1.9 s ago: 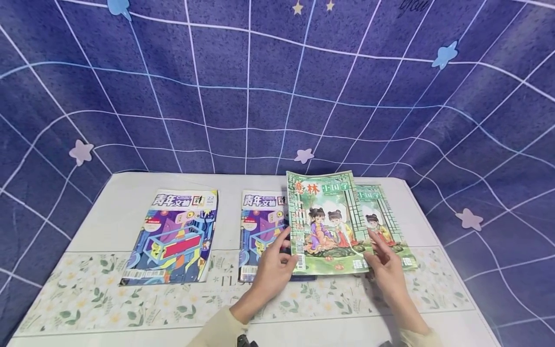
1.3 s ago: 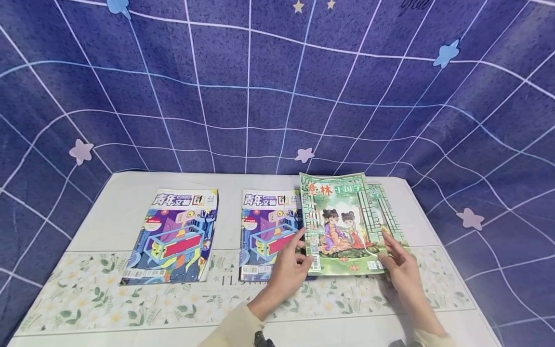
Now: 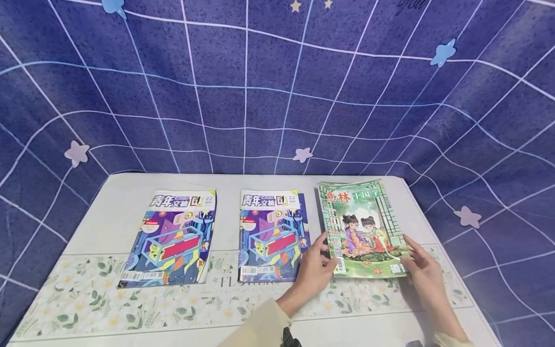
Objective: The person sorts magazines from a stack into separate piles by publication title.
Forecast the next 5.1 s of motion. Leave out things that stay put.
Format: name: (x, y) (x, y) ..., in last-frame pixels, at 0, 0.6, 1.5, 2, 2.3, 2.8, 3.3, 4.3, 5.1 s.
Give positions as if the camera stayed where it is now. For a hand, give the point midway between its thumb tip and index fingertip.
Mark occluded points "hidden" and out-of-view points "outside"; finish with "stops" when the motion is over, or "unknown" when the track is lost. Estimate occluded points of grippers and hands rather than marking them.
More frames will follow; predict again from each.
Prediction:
green magazine with two girls on the cover: (362, 227) (367, 226) stops
left hand: (327, 245) (335, 243) (335, 243) (335, 246) (335, 247) (333, 247) (328, 246) (312, 238) (299, 238)
right hand: (397, 245) (404, 244) (407, 240) (407, 244) (405, 248) (406, 248) (408, 248) (405, 240) (366, 239)

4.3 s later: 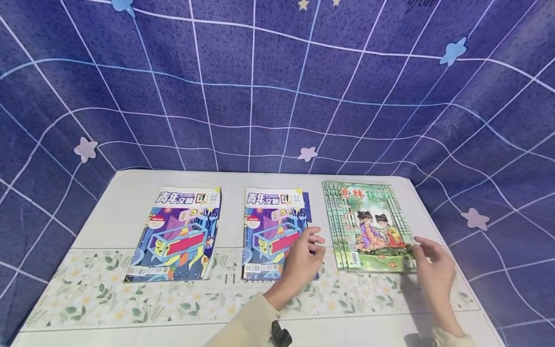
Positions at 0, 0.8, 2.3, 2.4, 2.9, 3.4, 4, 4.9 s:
left hand: (316, 238) (303, 237) (245, 240) (242, 240) (238, 241) (238, 242) (240, 244) (243, 244)
right hand: (410, 241) (371, 240) (322, 245) (321, 246) (317, 245) (314, 249) (311, 250) (307, 253)

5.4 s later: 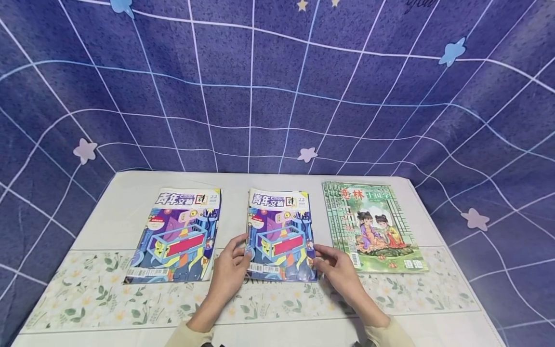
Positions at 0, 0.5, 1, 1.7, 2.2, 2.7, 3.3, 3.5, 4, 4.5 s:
small stack of purple illustrated magazines: (280, 233) (279, 234) (279, 233) (280, 236) (281, 235) (281, 232) (280, 229) (280, 228) (275, 228) (264, 228)
left hand: (243, 244) (242, 243) (239, 241) (241, 244) (243, 245) (243, 244) (241, 243) (240, 242) (234, 241) (223, 241)
right hand: (307, 254) (307, 255) (308, 249) (307, 250) (308, 248) (308, 247) (308, 246) (309, 245) (303, 246) (292, 246)

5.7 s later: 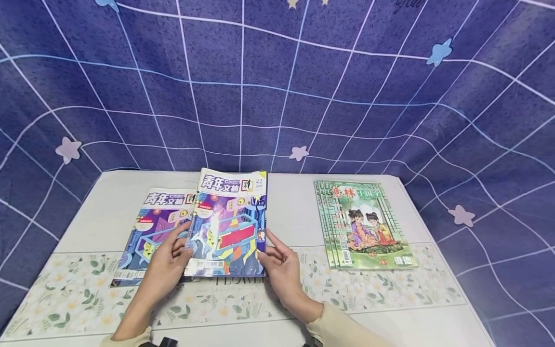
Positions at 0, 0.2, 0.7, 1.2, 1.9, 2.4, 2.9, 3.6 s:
small stack of purple illustrated magazines: (229, 223) (223, 223) (212, 223) (202, 224) (191, 228) (186, 230) (184, 231) (180, 233)
left hand: (186, 234) (179, 235) (167, 236) (156, 236) (144, 239) (141, 240) (139, 241) (134, 242)
right hand: (257, 242) (251, 242) (241, 240) (230, 238) (218, 241) (214, 241) (212, 243) (210, 243)

